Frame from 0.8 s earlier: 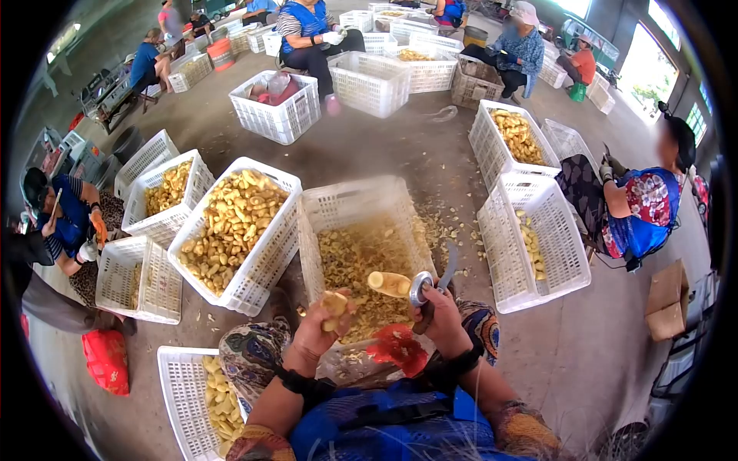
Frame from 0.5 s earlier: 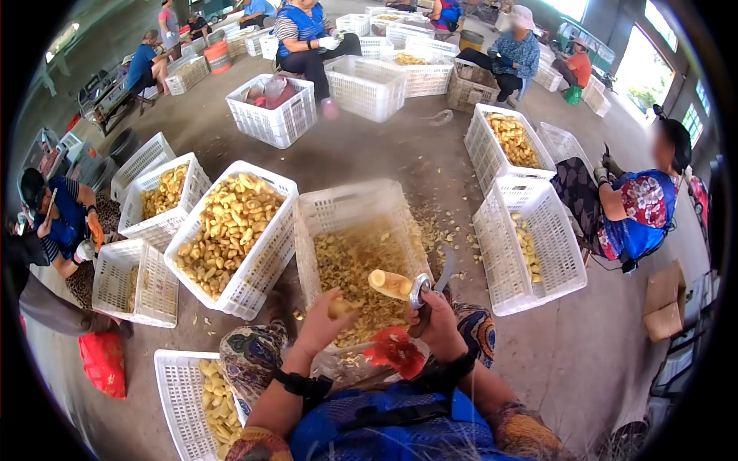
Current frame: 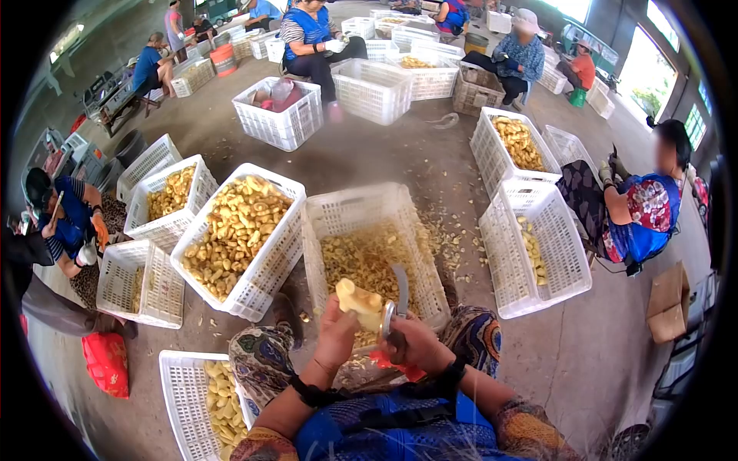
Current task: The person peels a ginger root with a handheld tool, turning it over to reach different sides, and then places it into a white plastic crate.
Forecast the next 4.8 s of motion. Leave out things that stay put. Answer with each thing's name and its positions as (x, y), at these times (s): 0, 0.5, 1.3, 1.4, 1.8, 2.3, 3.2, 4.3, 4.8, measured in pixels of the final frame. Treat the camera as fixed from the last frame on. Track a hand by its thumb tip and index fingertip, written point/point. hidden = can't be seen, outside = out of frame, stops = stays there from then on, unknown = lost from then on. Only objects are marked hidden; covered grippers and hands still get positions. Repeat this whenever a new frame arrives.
long pale yellow ginger root: (361, 303) (351, 312) (347, 328) (350, 332) (360, 334) (370, 332) (355, 326) stops
metal peeler with curved blade and round end: (394, 313) (385, 315) (412, 295) (395, 305) (402, 291) (397, 300) (416, 294) (438, 272) (434, 279)
left hand: (354, 311)/(353, 290) (345, 306)/(356, 295) (344, 325)/(350, 304) (351, 330)/(358, 308) (361, 335)/(366, 313) (367, 340)/(367, 314) (351, 321)/(361, 305) (350, 325)/(354, 305) (343, 322)/(358, 308)
right hand: (389, 322)/(383, 322) (393, 314)/(395, 310) (396, 302)/(399, 294) (382, 315)/(384, 303) (397, 298)/(402, 289) (392, 307)/(397, 295) (398, 300)/(402, 295) (422, 277)/(428, 274) (410, 287)/(414, 284)

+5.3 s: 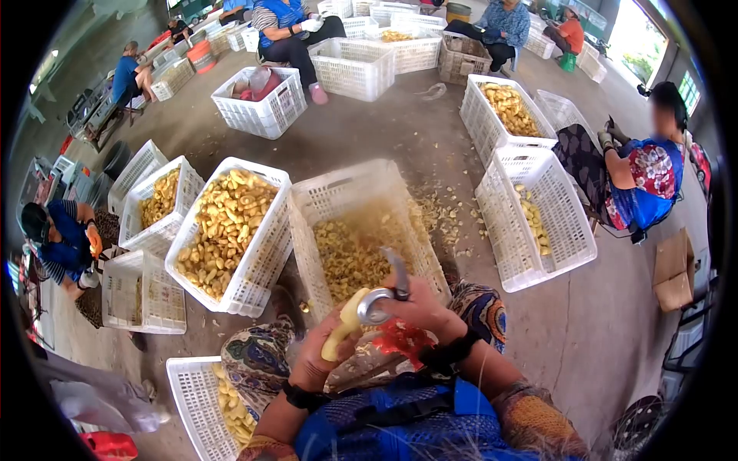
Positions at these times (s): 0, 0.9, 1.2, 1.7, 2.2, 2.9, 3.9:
long pale yellow ginger root: (346, 324) (356, 333) (354, 328) (351, 330) (346, 327) (351, 338) (335, 333)
metal peeler with curved blade and round end: (392, 295) (390, 284) (405, 277) (396, 283) (414, 280) (415, 268) (371, 314)
left hand: (339, 320)/(353, 302) (353, 313)/(375, 311) (344, 313)/(370, 313) (336, 315)/(365, 308) (327, 304)/(361, 299) (336, 321)/(363, 313) (316, 312)/(354, 324)
right hand: (385, 296)/(387, 290) (376, 286)/(374, 289) (389, 281)/(392, 282) (398, 280)/(403, 275) (395, 286)/(401, 283) (404, 274)/(412, 271) (375, 306)/(376, 302)

